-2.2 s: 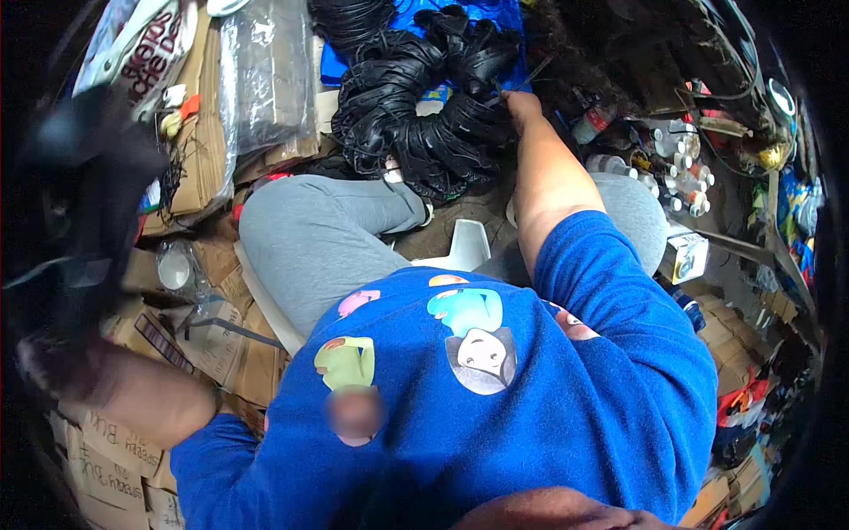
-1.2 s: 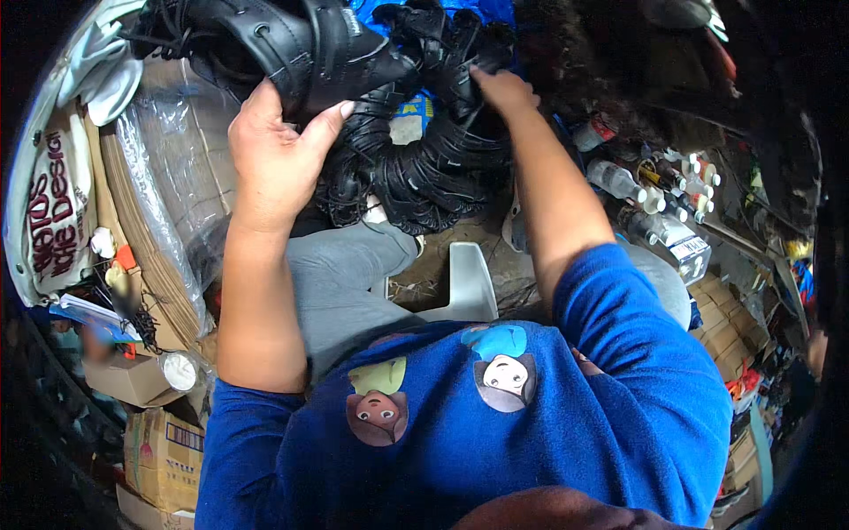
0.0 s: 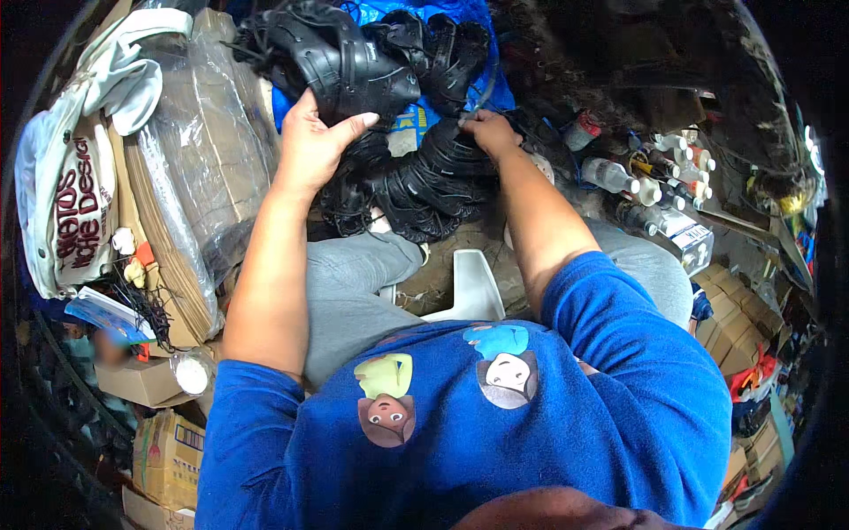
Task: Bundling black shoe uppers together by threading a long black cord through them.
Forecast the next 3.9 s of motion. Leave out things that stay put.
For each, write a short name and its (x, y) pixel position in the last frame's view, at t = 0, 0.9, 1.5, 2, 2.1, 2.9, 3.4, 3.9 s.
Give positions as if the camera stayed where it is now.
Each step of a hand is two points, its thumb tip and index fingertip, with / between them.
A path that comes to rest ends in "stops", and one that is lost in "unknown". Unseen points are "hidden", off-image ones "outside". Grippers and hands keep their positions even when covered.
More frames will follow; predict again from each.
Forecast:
small stack of black shoe uppers: (334, 64) (452, 96) (456, 107) (452, 132) (451, 135) (455, 134) hidden hidden
long black cord: (483, 93) (487, 131) (486, 100) (456, 108) (451, 106) (469, 96) (481, 148) (476, 124)
left hand: (374, 117)/(360, 81) (465, 127)/(465, 124) (465, 132)/(460, 117) (455, 121)/(448, 115) (451, 117)/(445, 107) (462, 98)/(462, 90) (478, 148)/(475, 143) (469, 127)/(472, 127)
right hand: (462, 122)/(470, 118) (474, 124)/(465, 125) (486, 117)/(490, 95) (489, 134)/(478, 115) (474, 118)/(470, 113) (483, 122)/(486, 118) (476, 169)/(493, 153) (477, 122)/(491, 112)

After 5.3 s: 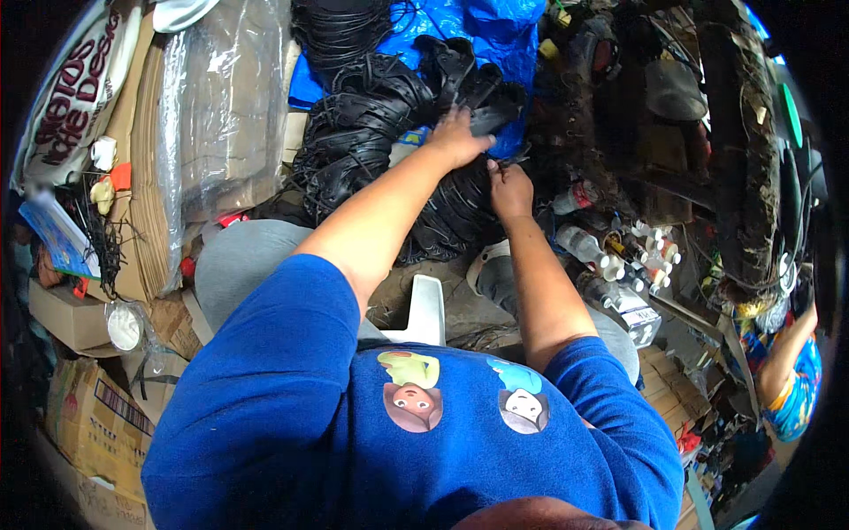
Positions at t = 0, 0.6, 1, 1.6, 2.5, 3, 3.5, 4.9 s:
large ring bundle of black shoe uppers: (409, 148) (409, 156) (400, 157) (412, 162) (414, 164) (420, 165) (424, 168) (438, 160)
long black cord: (501, 163) (493, 163) (488, 154) (502, 154) (499, 149) (494, 150) (497, 152) (490, 144)
left hand: (490, 138)/(465, 108) (428, 99)/(427, 79) (323, 75)/(348, 65) (309, 147)/(334, 135) (343, 181)/(360, 157) (372, 208)/(399, 197) (409, 214)/(448, 192) (490, 159)/(491, 141)
right hand: (491, 163)/(497, 171) (493, 164)/(498, 173) (485, 153)/(492, 160) (496, 152)/(505, 157) (492, 147)/(498, 158) (492, 149)/(497, 153) (496, 149)/(495, 151) (487, 138)/(499, 136)

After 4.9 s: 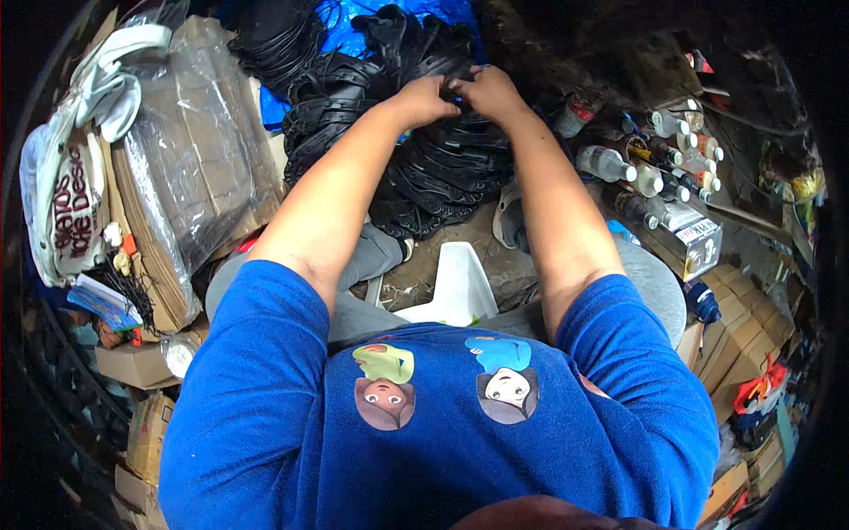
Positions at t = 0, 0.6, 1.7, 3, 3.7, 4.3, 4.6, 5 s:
large ring bundle of black shoe uppers: (398, 126) (406, 129) (387, 128) (362, 132) (403, 164) (405, 172) (395, 180) (408, 171)
long black cord: (452, 90) (444, 73) (432, 96) (381, 120) (456, 169) (451, 179) (495, 180) (489, 76)
left hand: (456, 105)/(453, 86) (442, 59)/(433, 64) (440, 69)/(429, 71) (392, 33)/(388, 48) (415, 47)/(420, 58) (389, 52)/(393, 57) (455, 112)/(456, 111) (465, 135)/(462, 142)
right hand: (443, 85)/(462, 79) (438, 94)/(440, 95) (440, 98)/(446, 92) (335, 148)/(368, 154) (484, 228)/(481, 250) (515, 258)/(516, 295) (582, 168)/(561, 221) (581, 78)/(570, 82)

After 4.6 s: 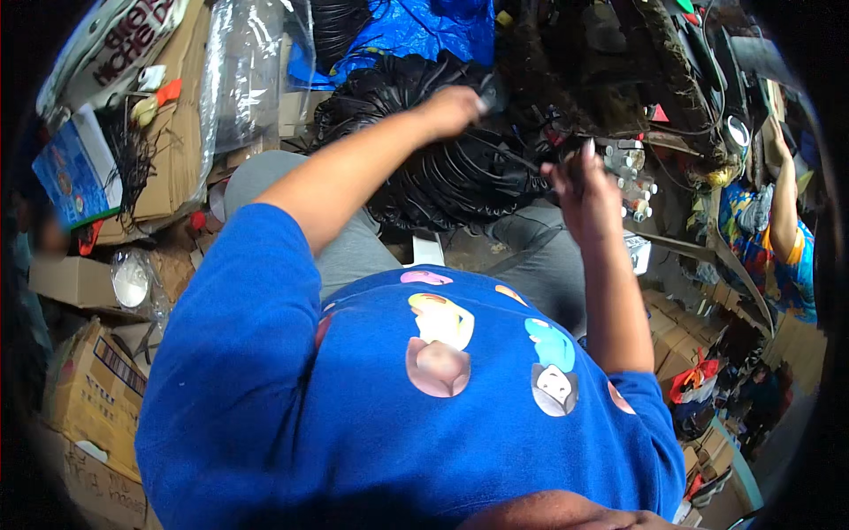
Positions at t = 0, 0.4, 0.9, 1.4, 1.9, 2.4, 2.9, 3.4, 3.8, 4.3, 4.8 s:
long black cord: (511, 155) (516, 88) (528, 125) (496, 131) (479, 134) (482, 139) (478, 152) (476, 116) (475, 117) (468, 119) (455, 118)
left hand: (479, 108)/(477, 108) (486, 124)/(477, 131) (474, 102)/(475, 111) (497, 123)/(498, 113) (466, 138)/(469, 130) (474, 134)/(479, 132) (482, 130)/(485, 126) (476, 70)/(474, 76) (469, 64)/(461, 78) (448, 49)/(451, 60) (437, 45)/(440, 51)
right hand: (590, 142)/(571, 174) (584, 103)/(570, 106) (521, 109)/(506, 111) (474, 135)/(476, 134) (476, 133)/(476, 136) (487, 144)/(492, 134) (495, 143)/(492, 128) (491, 143)/(496, 144) (515, 121)/(500, 127) (498, 134)/(495, 150) (465, 158)/(462, 171)

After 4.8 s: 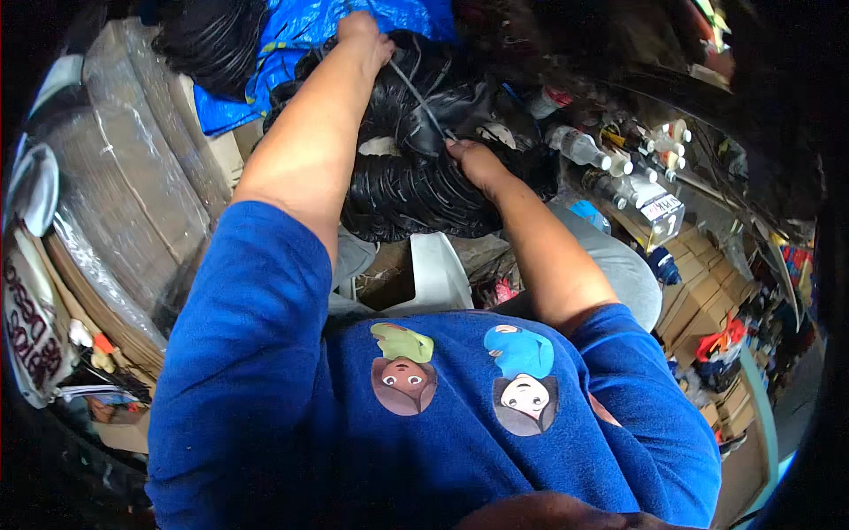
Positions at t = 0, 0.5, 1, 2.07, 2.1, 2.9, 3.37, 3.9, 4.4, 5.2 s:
large ring bundle of black shoe uppers: (405, 146) (439, 174) (526, 287) stops
tied bundle of black shoe uppers: hidden hidden (492, 369) (492, 369) (492, 369) (492, 369) (492, 369) (492, 369) (498, 369) (514, 375)
bunch of loose dark tying strips: hidden hidden (576, 370) (540, 308) (537, 305) (523, 273) (573, 428) (627, 363) (582, 341) hidden
left hand: (365, 9)/(371, 18) (410, 82)/(391, 92) (381, 63)/(381, 65) (371, 45)/(361, 45) (365, 46)/(354, 43) (477, 142)/(478, 103) (621, 417)/(648, 408) (608, 363)/(613, 350) (602, 333)/(620, 323) (649, 316)/(659, 300)
right hand: (446, 143)/(447, 158) (446, 134)/(449, 130) (624, 340)/(632, 327) (539, 335)/(541, 333) (538, 331)/(542, 328) (533, 295)/(530, 286) (623, 411)/(626, 402) (574, 439)/(581, 432) (501, 403)/(497, 404) (515, 404)/(512, 401)

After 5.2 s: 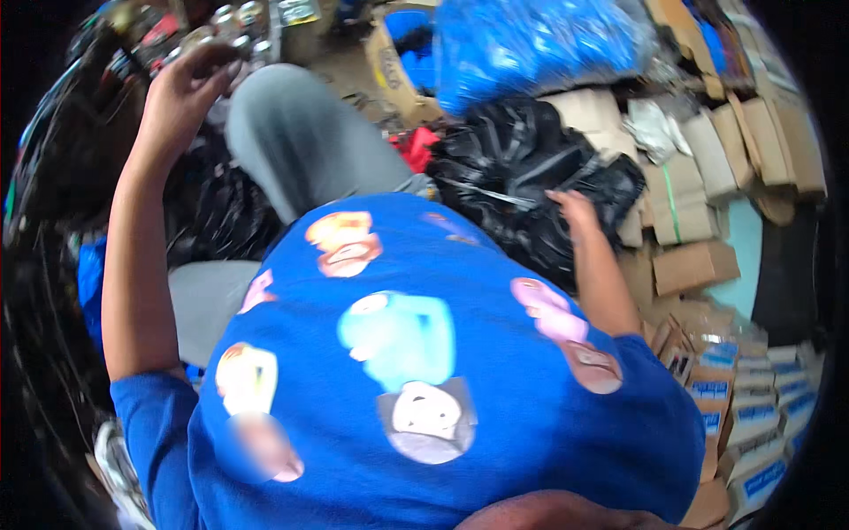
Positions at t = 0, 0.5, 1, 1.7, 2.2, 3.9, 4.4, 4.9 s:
large ring bundle of black shoe uppers: (215, 199) (215, 199) (215, 199) (215, 199) (212, 265) hidden hidden hidden
tied bundle of black shoe uppers: (533, 179) (577, 105) (476, 84) (365, 45) (400, 28) (542, 64) (523, 172) (507, 221)
left hand: (233, 71)/(233, 57) (259, 30)/outside unknown
right hand: (548, 193)/(553, 194) (680, 120)/(670, 103) unknown

